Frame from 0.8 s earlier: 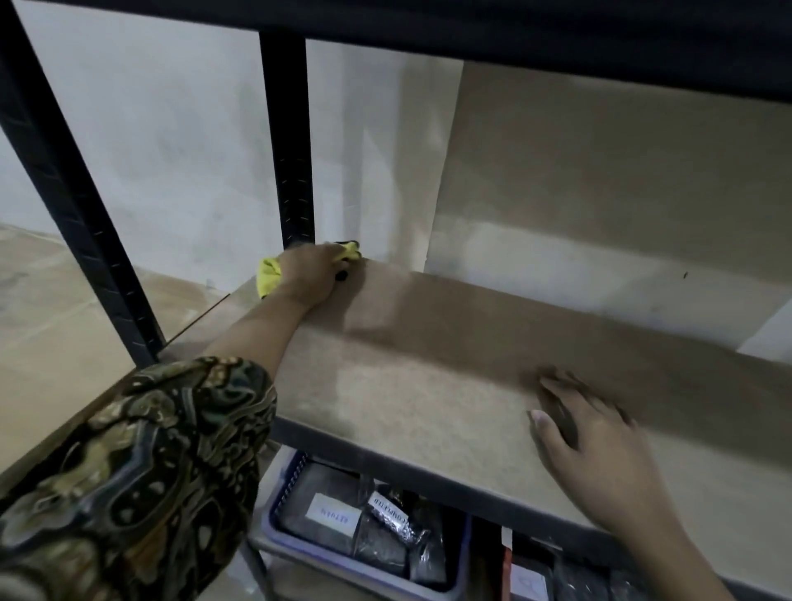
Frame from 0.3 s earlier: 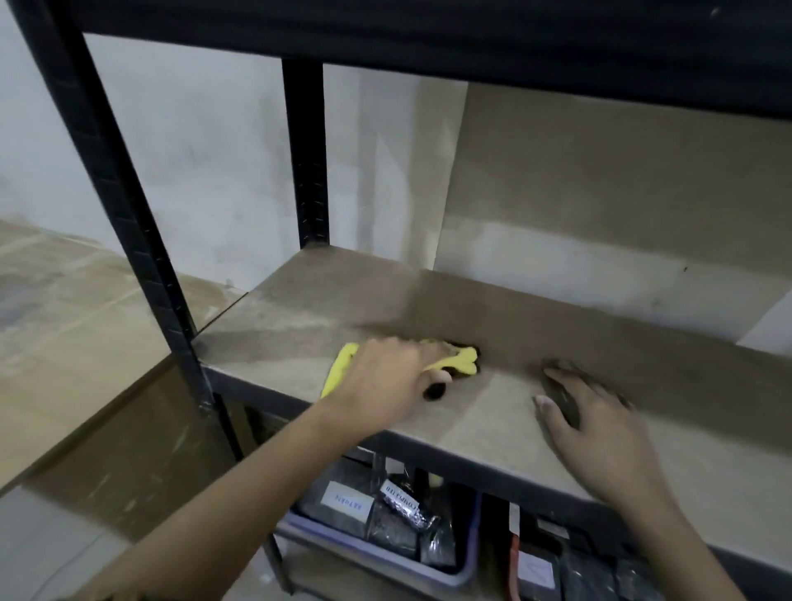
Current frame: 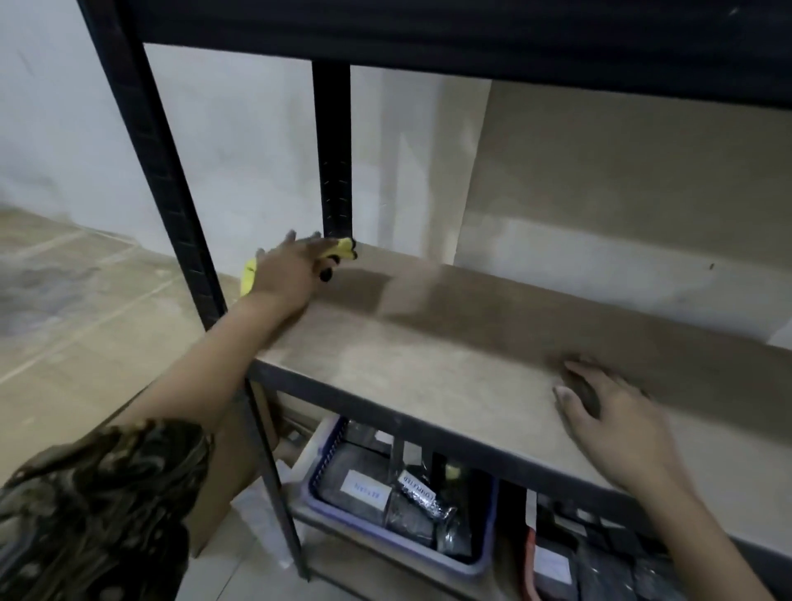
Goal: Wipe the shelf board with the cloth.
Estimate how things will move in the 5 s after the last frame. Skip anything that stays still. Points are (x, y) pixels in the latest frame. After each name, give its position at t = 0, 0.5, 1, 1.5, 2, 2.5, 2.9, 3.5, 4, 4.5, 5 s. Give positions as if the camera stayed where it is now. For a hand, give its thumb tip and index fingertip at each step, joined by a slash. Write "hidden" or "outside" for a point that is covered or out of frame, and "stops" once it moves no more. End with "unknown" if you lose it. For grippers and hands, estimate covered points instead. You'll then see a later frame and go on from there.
yellow cloth with black trim: (299, 263) (303, 326) (367, 307) (358, 361) (352, 270) (381, 263) (426, 277) (459, 405) (397, 327) (551, 458) (520, 347)
left hand: (322, 258)/(328, 239) (345, 323)/(343, 294) (366, 314)/(371, 278) (394, 368)/(398, 337) (367, 260)/(371, 246) (414, 259)/(414, 247) (456, 283)/(469, 270) (510, 431)/(537, 413) (432, 324)/(445, 300) (605, 480)/(629, 447) (551, 374)/(550, 328)
right hand: (559, 392)/(565, 369) (560, 392)/(565, 372) (563, 395)/(567, 372) (562, 391)/(567, 371) (566, 396)/(568, 373) (566, 392)/(568, 370) (567, 390)/(567, 370) (588, 397)/(566, 369) (678, 423)/(670, 401) (678, 420)/(672, 398) (732, 431)/(716, 406)

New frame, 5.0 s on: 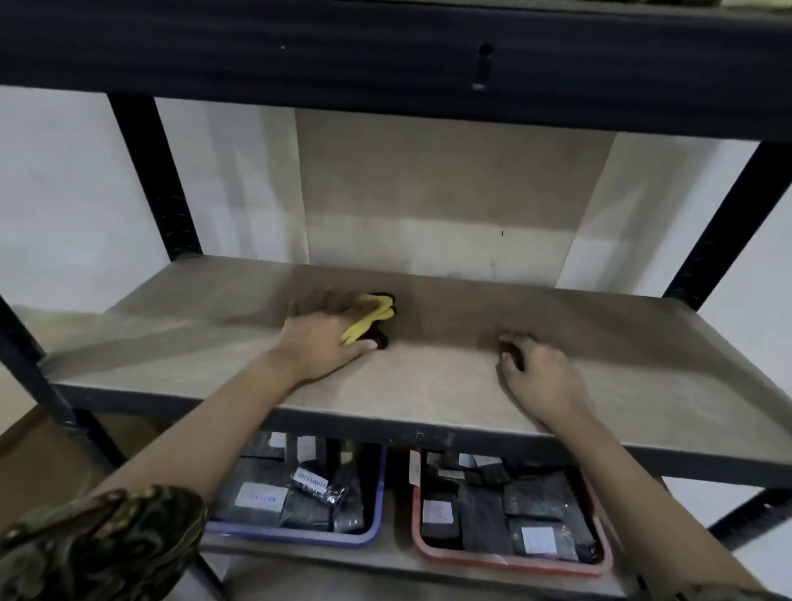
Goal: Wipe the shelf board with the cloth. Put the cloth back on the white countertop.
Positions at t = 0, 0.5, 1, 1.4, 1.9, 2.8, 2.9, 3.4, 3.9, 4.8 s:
yellow cloth with black trim: (346, 322) (353, 282) (413, 331) (420, 390) (418, 493) outside outside outside outside (757, 407)
left hand: (372, 339)/(372, 302) (382, 282)/(376, 267) (438, 336)/(441, 314) (459, 403)/(467, 369) (437, 501)/(446, 448) outside outside outside outside (768, 403)/(735, 378)
right hand: (505, 355)/(500, 339) (503, 352)/(498, 336) (502, 354)/(498, 338) (506, 359)/(498, 342) (525, 457)/(516, 426) outside outside outside outside (787, 419)/(779, 393)

